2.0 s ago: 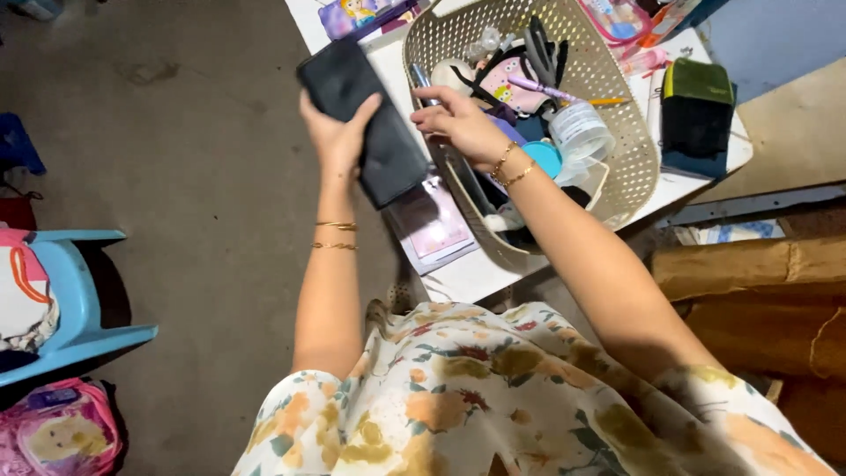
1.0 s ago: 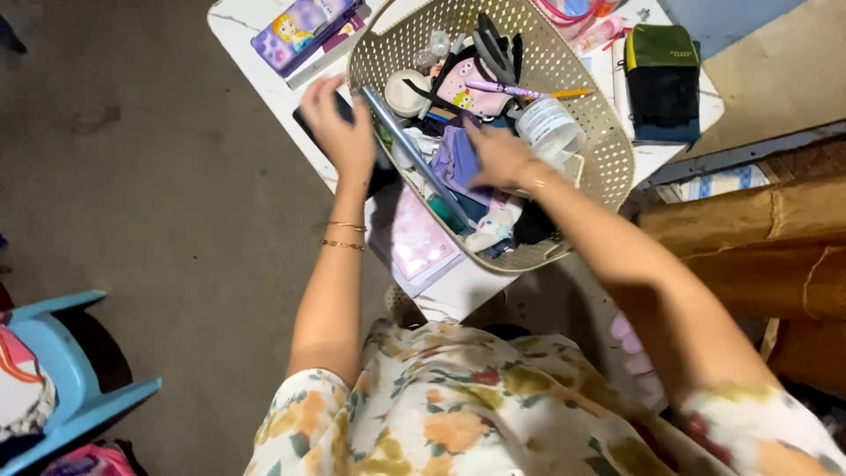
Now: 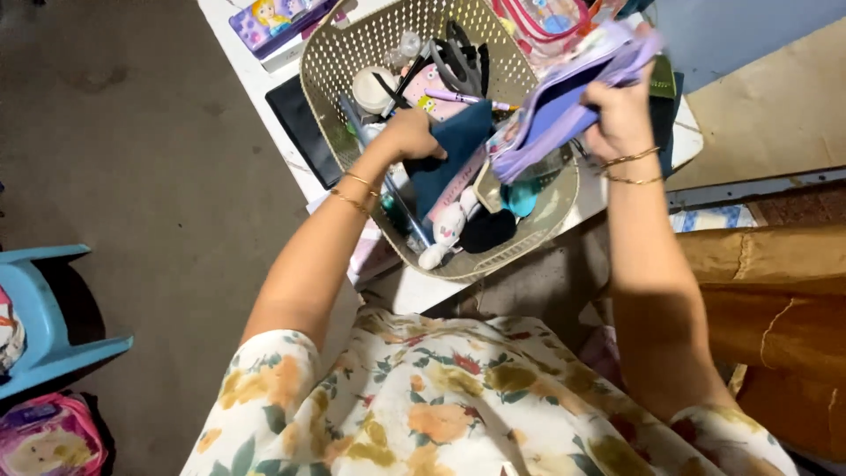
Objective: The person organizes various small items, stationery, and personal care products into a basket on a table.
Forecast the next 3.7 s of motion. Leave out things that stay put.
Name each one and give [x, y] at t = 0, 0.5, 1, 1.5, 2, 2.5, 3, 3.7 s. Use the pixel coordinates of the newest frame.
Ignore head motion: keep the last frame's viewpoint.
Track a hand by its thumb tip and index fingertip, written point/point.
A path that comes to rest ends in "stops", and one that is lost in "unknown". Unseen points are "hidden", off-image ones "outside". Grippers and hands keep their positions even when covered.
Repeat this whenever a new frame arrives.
dark teal fabric pouch: [449, 152] [360, 70] [421, 113] [441, 191] [432, 153] [482, 170] [469, 168] [462, 132]
purple cartoon zip pencil case: [571, 100] [534, 104] [449, 199] hidden hidden hidden [454, 145] [454, 145]
left hand: [442, 161]/[428, 139] [332, 99]/[318, 49] [408, 193]/[424, 147] [425, 113]/[424, 89] [375, 87]/[374, 75] [440, 148]/[412, 78] [404, 179]/[398, 128] [490, 199]/[463, 122]
right hand: [585, 93]/[636, 18] [541, 86]/[575, 29] [457, 70]/[452, 18] [447, 147]/[452, 91] [517, 159]/[498, 136] [494, 138]/[489, 129] [499, 156]/[495, 149] [482, 170]/[480, 123]

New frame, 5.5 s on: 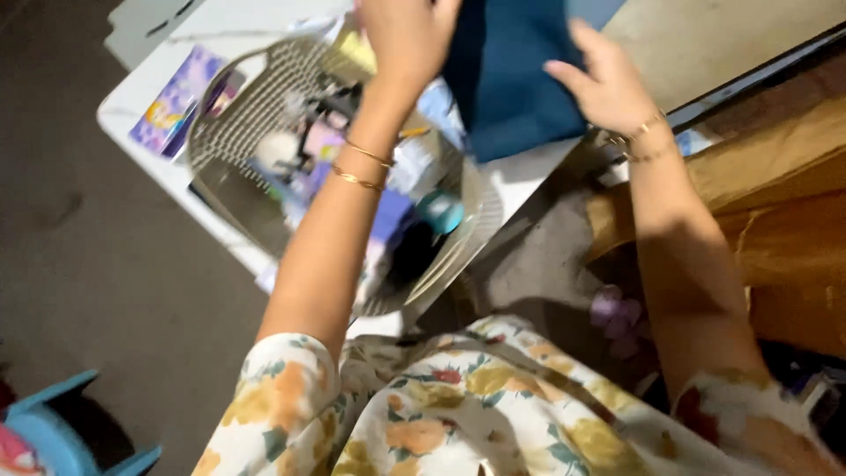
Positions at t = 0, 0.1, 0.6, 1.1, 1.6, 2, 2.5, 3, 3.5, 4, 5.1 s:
dark teal fabric pouch: [516, 73] [604, 45] [655, 91] [557, 85] [548, 82] [535, 87] stops
purple cartoon zip pencil case: [377, 212] [377, 212] [377, 212] [377, 212] [377, 212] [377, 212] [361, 206] [272, 185] [247, 176] stops
green and black mesh pouch: [533, 87] [533, 87] [532, 80] [504, 14] [337, 93] [343, 162] [492, 79] [461, 71] [333, 164] [272, 239] [259, 225]
lilac pen: [364, 141] [364, 141] [364, 141] [364, 141] [364, 141] [364, 141] [364, 141] [364, 141] [348, 147] [331, 153] [277, 117]
right hand: [550, 68]/[547, 21] [635, 55]/[645, 8] [676, 98]/[687, 59] [570, 96]/[593, 50] [551, 73]/[566, 18] [381, 134]/[365, 103] [507, 76]/[500, 32] [491, 77]/[493, 5] [382, 148]/[361, 106] [349, 155]/[321, 139] [263, 136]/[259, 98]

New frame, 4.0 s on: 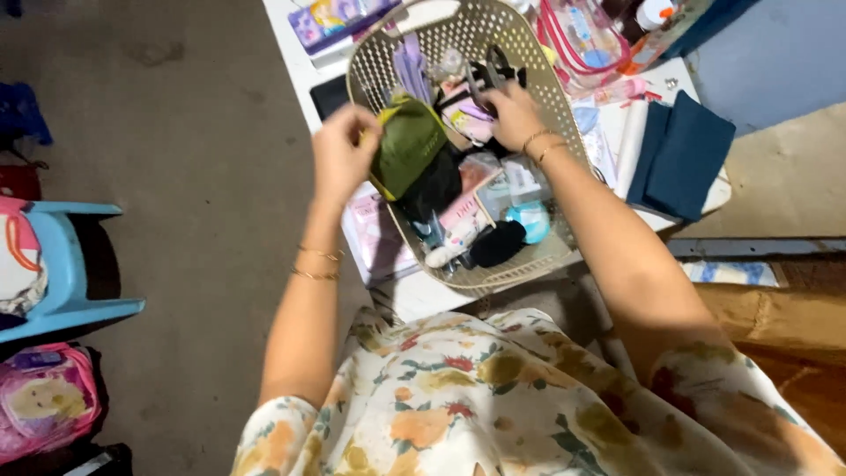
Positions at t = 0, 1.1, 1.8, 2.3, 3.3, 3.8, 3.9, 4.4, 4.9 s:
green and black mesh pouch: [416, 159] [412, 142] [462, 156] [469, 180] [457, 188] [449, 179] [432, 169] [444, 146] [445, 158]
lilac pen: [473, 112] [496, 50] hidden hidden hidden hidden hidden hidden hidden
black and grey pen: hidden hidden hidden hidden hidden hidden hidden [459, 78] [444, 144]
left hand: [383, 131]/[380, 121] [378, 121]/[389, 106] [430, 164]/[428, 144] [441, 209]/[429, 160] [451, 200]/[434, 183] [442, 192]/[425, 164] [426, 183]/[408, 155] [436, 153]/[422, 123] [454, 161]/[440, 121]
right hand: [489, 121]/[475, 94] [477, 58]/[497, 20] [485, 143]/[481, 134] [464, 91]/[452, 95] [483, 112]/[482, 95] [446, 113]/[449, 107] [446, 112]/[448, 104] [462, 80]/[465, 62] [454, 161]/[443, 148]

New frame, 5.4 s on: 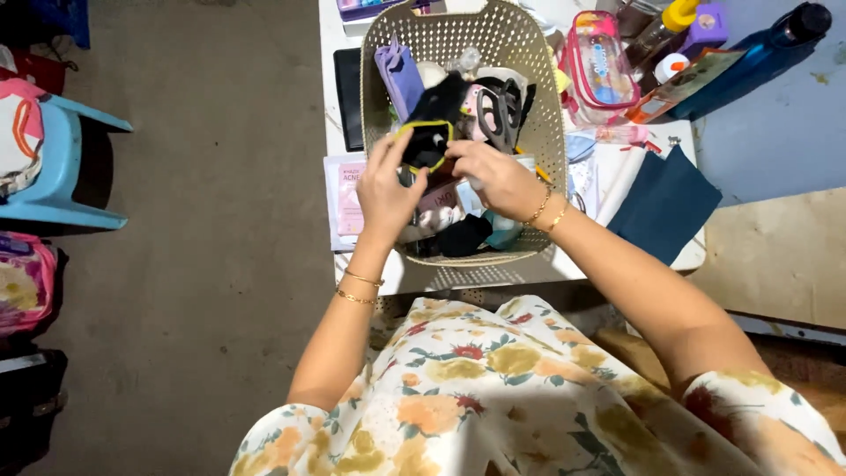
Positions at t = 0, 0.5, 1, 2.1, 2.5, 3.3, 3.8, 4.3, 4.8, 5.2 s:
green and black mesh pouch: [430, 132] [432, 117] [284, 117] [432, 66] [420, 93] [399, 127] [382, 140] [384, 133] [385, 128] [377, 123]
long translucent blue ruler: hidden hidden [402, 174] [548, 135] [602, 120] [592, 156] stops
small green bottle: [405, 202] [405, 202] [405, 202] [405, 202] [405, 202] [405, 202] [405, 202] [401, 208] [397, 213] [418, 188]
left hand: [424, 169]/[408, 129] [421, 148]/[414, 107] [250, 115]/[241, 92] [380, 28]/[388, 9] [397, 81]/[397, 60] [388, 136]/[380, 114] [377, 148]/[369, 126] [375, 143]/[367, 120] [364, 122]/[359, 97] [358, 117]/[356, 92]
right hand: [466, 172]/[459, 167] [444, 125]/[438, 112] [416, 193]/[404, 184] unknown

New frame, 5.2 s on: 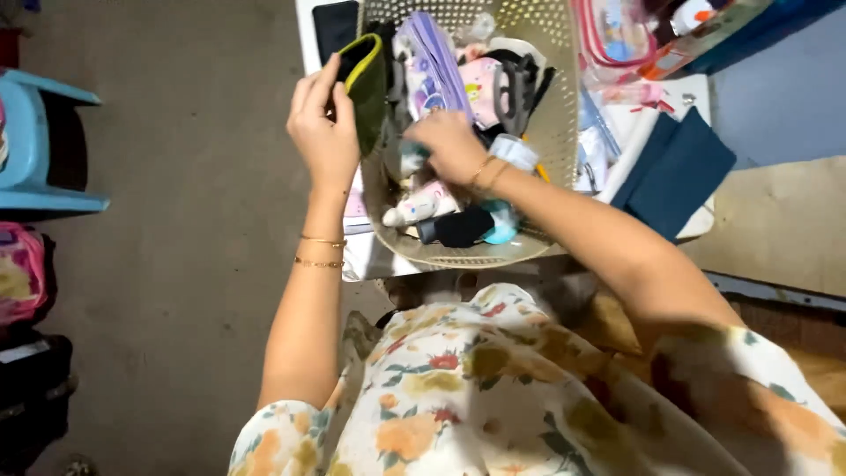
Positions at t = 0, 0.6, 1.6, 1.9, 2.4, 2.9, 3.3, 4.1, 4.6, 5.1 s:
purple cartoon zip pencil case: [434, 69] [434, 69] [434, 69] [434, 69] [434, 69] [433, 86] [446, 94] stops
green and black mesh pouch: [364, 86] [457, 64] [391, 127] [418, 115] [433, 107] [384, 130] [386, 126] [400, 111] [438, 100] [454, 48]
small green bottle: [414, 155] [659, 95] [637, 114] stops
orange pencil: [539, 168] [539, 168] hidden hidden [447, 95] hidden hidden hidden hidden hidden
clear plastic jar with white label: [513, 156] [513, 156] [513, 156] [513, 156] [513, 156] [513, 156] [499, 105] [617, 90] stops
silver and black handheld device: [426, 231] [426, 231] [426, 231] [426, 231] [426, 231] [426, 231] [426, 231] [426, 231] [448, 229] [661, 15]
small cream-framed mirror: [509, 181] [509, 181] [509, 181] [509, 181] [509, 181] [509, 181] [509, 181] [492, 188] [504, 190] [504, 190]
left hand: [342, 79]/[337, 50] [443, 90]/[441, 63] [378, 144]/[371, 121] [410, 149]/[401, 120] [432, 140]/[423, 108] [384, 140]/[361, 100] [391, 145]/[373, 115] [391, 104]/[380, 78] [439, 104]/[436, 75] [446, 51]/[445, 19]
right hand: [433, 152]/[416, 139] [649, 99]/[673, 79] [540, 182]/[540, 170] [564, 132]/[564, 128] [470, 120]/[466, 115] [454, 111]/[436, 97] [504, 139]/[518, 71] [482, 162]/[476, 152] [450, 232]/[446, 210] [687, 36]/[696, 30]

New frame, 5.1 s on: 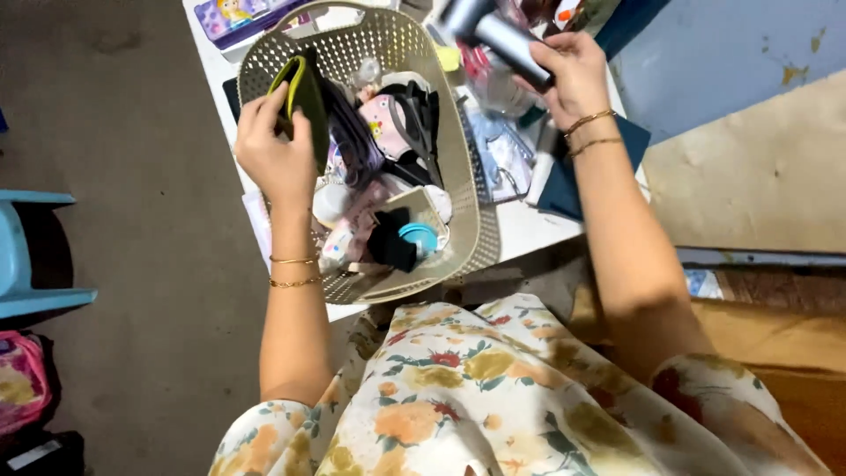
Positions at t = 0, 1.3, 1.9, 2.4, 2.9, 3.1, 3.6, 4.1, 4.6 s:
green and black mesh pouch: [301, 108] [281, 167] [289, 167] [270, 173] [254, 184] [254, 188] [257, 185] [258, 175] [282, 159]
silver and black handheld device: [496, 36] [452, 63] [452, 63] hidden hidden hidden hidden hidden hidden
flat pink box with lettering: [366, 205] [367, 209] [363, 213] [415, 150] [468, 86] [479, 81] stops
white and pink plush headband: [342, 245] [342, 245] [358, 271] [403, 169] [446, 71] [447, 65] [448, 51] stops
yellow sticky note pad: hidden hidden hidden hidden hidden hidden [349, 217] [356, 176] [538, 79]
left hand: [295, 112]/[283, 86] [277, 191]/[265, 174] [285, 194]/[277, 176] [267, 189]/[254, 170] [241, 192]/[230, 176] [235, 184]/[223, 171] [236, 182]/[223, 169] [245, 181]/[233, 163] [264, 166]/[252, 148]
right hand: [534, 47]/[544, 38] [406, 255]/[344, 245] [389, 261]/[364, 250] unknown

